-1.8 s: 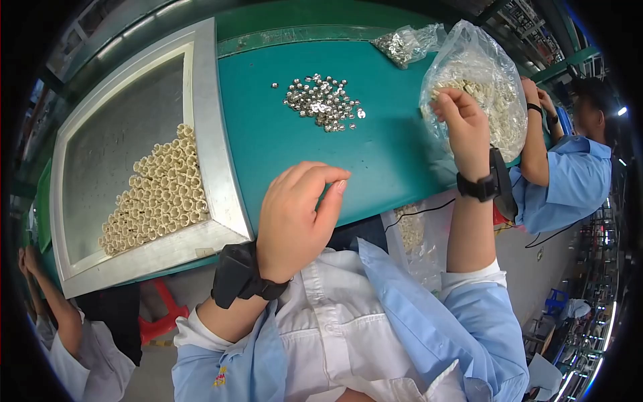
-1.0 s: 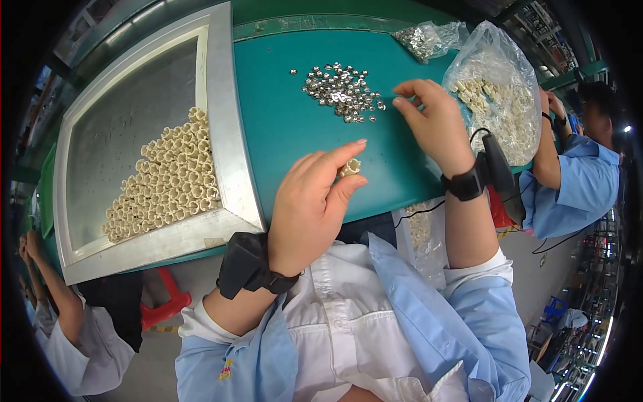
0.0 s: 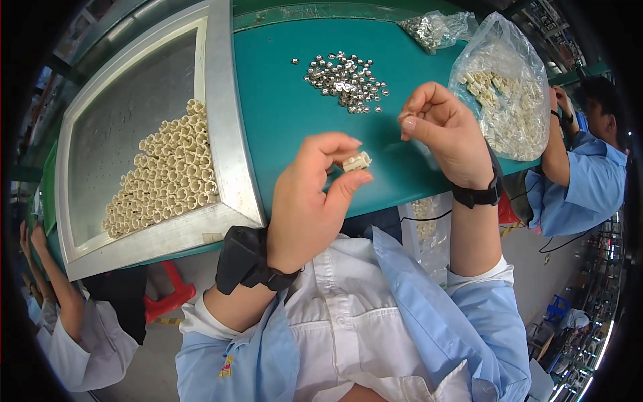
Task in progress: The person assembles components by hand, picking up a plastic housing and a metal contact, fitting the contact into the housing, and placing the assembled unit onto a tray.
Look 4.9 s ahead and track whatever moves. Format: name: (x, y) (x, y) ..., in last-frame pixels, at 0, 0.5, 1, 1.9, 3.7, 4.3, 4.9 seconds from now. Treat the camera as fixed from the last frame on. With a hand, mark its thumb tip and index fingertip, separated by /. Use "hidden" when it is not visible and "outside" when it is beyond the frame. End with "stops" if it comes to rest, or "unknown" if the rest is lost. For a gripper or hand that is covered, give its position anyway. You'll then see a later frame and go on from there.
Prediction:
cream plastic housing: (356, 162) (354, 163) (355, 167) (350, 174) hidden hidden hidden
small metal contact: (379, 129) (372, 156) hidden hidden hidden hidden hidden
left hand: (363, 169)/(356, 142) (353, 165)/(351, 149) (358, 173)/(356, 154) (358, 183)/(356, 162) (131, 159)/(133, 153) (189, 170)/(194, 150) (353, 171)/(355, 158)
right hand: (409, 120)/(408, 109) (380, 153)/(370, 121) (369, 169)/(359, 144) (392, 123)/(393, 127) (386, 133)/(391, 136) (400, 129)/(403, 129) (467, 91)/(473, 83)

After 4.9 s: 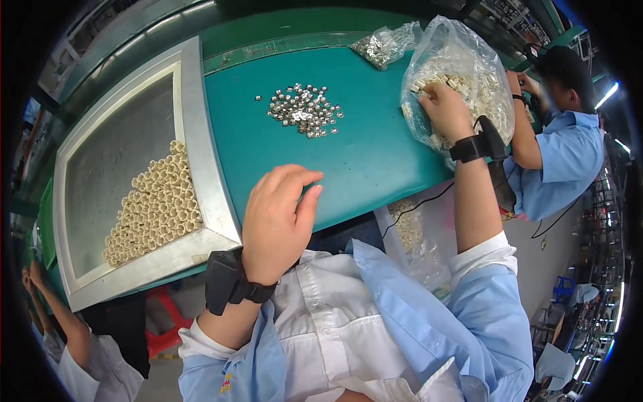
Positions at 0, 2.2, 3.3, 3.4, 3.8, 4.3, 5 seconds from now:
cream plastic housing: hidden hidden (304, 178) (303, 177) (305, 184) (311, 191) (305, 194)
small metal contact: hidden (350, 108) hidden hidden (316, 180) hidden hidden
right hand: (424, 97)/(429, 89) (355, 106)/(355, 102) (350, 144)/(337, 125) (337, 162)/(324, 138) (320, 179)/(309, 158) (318, 185)/(310, 173) (318, 189)/(316, 177)

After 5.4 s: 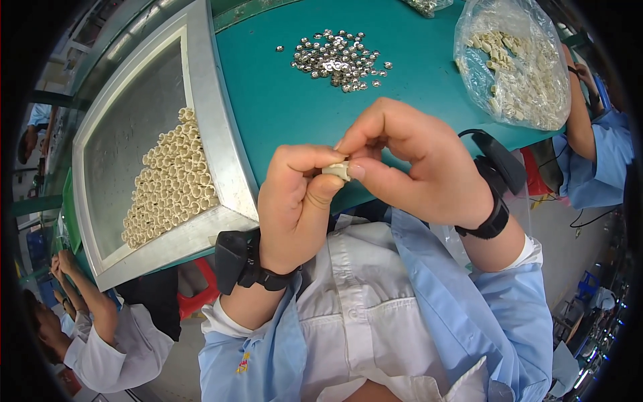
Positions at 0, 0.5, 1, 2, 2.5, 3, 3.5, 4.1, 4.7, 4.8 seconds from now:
cream plastic housing: (338, 171) (339, 181) (268, 179) hidden hidden hidden hidden hidden hidden hidden
cream plastic housing: hidden hidden hidden hidden hidden hidden (360, 144) (349, 146) stops
left hand: (336, 185)/(332, 157) (340, 194)/(331, 162) (269, 186)/(266, 144) (133, 165)/(137, 157) (352, 178)/(360, 156) (354, 152)/(354, 138) (365, 161)/(348, 136) (354, 156)/(345, 137) stops
right hand: (356, 167)/(344, 149) (383, 124)/(372, 117) (400, 112)/(393, 106) unknown

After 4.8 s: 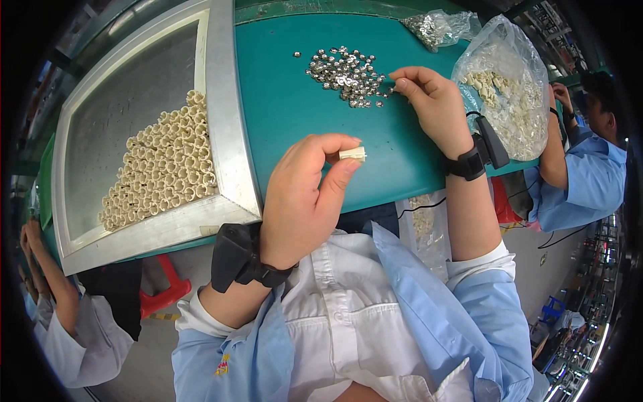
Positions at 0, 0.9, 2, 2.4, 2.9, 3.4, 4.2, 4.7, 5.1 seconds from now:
cream plastic housing: (352, 154) (343, 153) (339, 163) (335, 158) (91, 165) hidden hidden hidden hidden
small metal contact: (391, 89) (367, 151) hidden hidden hidden hidden hidden hidden hidden
left hand: (356, 162)/(351, 147) (336, 150)/(340, 142) (338, 160)/(341, 148) (343, 165)/(347, 144) (108, 161)/(103, 146) (115, 170)/(116, 165) (361, 171)/(365, 157) (357, 165)/(359, 157) (360, 168)/(356, 150)
right hand: (400, 82)/(395, 75) (376, 150)/(371, 140) (357, 166)/(353, 149) (398, 116)/(397, 113) (398, 122)/(398, 121) (395, 122)/(395, 121) (475, 85)/(474, 81) (465, 83)/(469, 78) (408, 127)/(403, 106)

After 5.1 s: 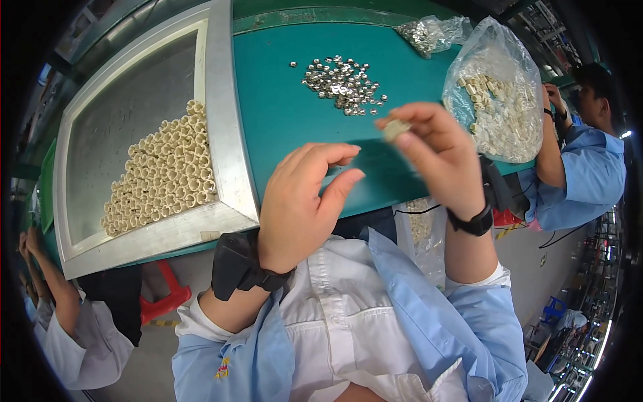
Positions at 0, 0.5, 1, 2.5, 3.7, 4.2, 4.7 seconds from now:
cream plastic housing: (395, 130) (348, 167) (353, 161) (345, 161) (314, 196) (105, 154) hidden
small metal contact: hidden hidden (381, 103) (358, 159) hidden hidden hidden
left hand: (355, 175)/(351, 157) (354, 180)/(346, 155) (353, 173)/(348, 154) (345, 167)/(342, 151) (320, 208)/(325, 175) (109, 154)/(108, 144) (115, 166)/(119, 160)
right hand: (401, 134)/(396, 113) (359, 172)/(353, 153) (391, 95)/(391, 88) (364, 159)/(358, 147) (386, 129)/(382, 128) (386, 136)/(386, 135) (383, 135)/(381, 134)

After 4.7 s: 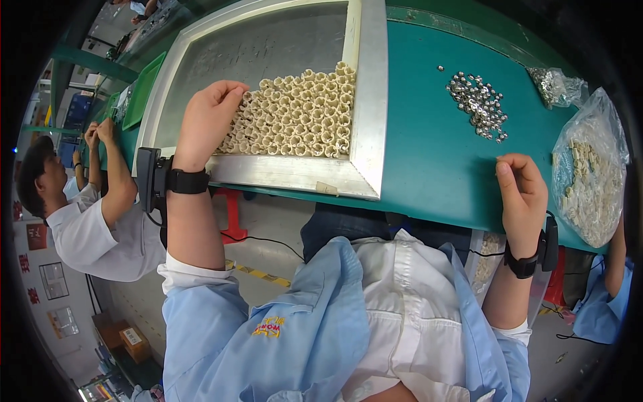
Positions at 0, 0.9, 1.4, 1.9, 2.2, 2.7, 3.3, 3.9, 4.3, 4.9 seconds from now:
cream plastic housing: hidden hidden hidden (569, 148) (468, 171) (462, 173) stops
small metal contact: hidden hidden hidden hidden hidden hidden (507, 122) (508, 123) (504, 121) (497, 145)
left hand: (239, 91)/(243, 87) (460, 185)/(466, 175) (461, 191)/(467, 184) (464, 189)/(468, 180) (471, 175)/(471, 161) (466, 178)/(470, 157) (467, 179)/(465, 163) stops
right hand: (501, 166)/(499, 164) (572, 157)/(578, 151) (564, 152)/(569, 144) (561, 153)/(566, 142) (474, 181)/(485, 170) (505, 133)/(506, 122) (512, 121)/(509, 119) (512, 124)/(507, 112) (510, 123)/(505, 111) (521, 121)/(513, 111)

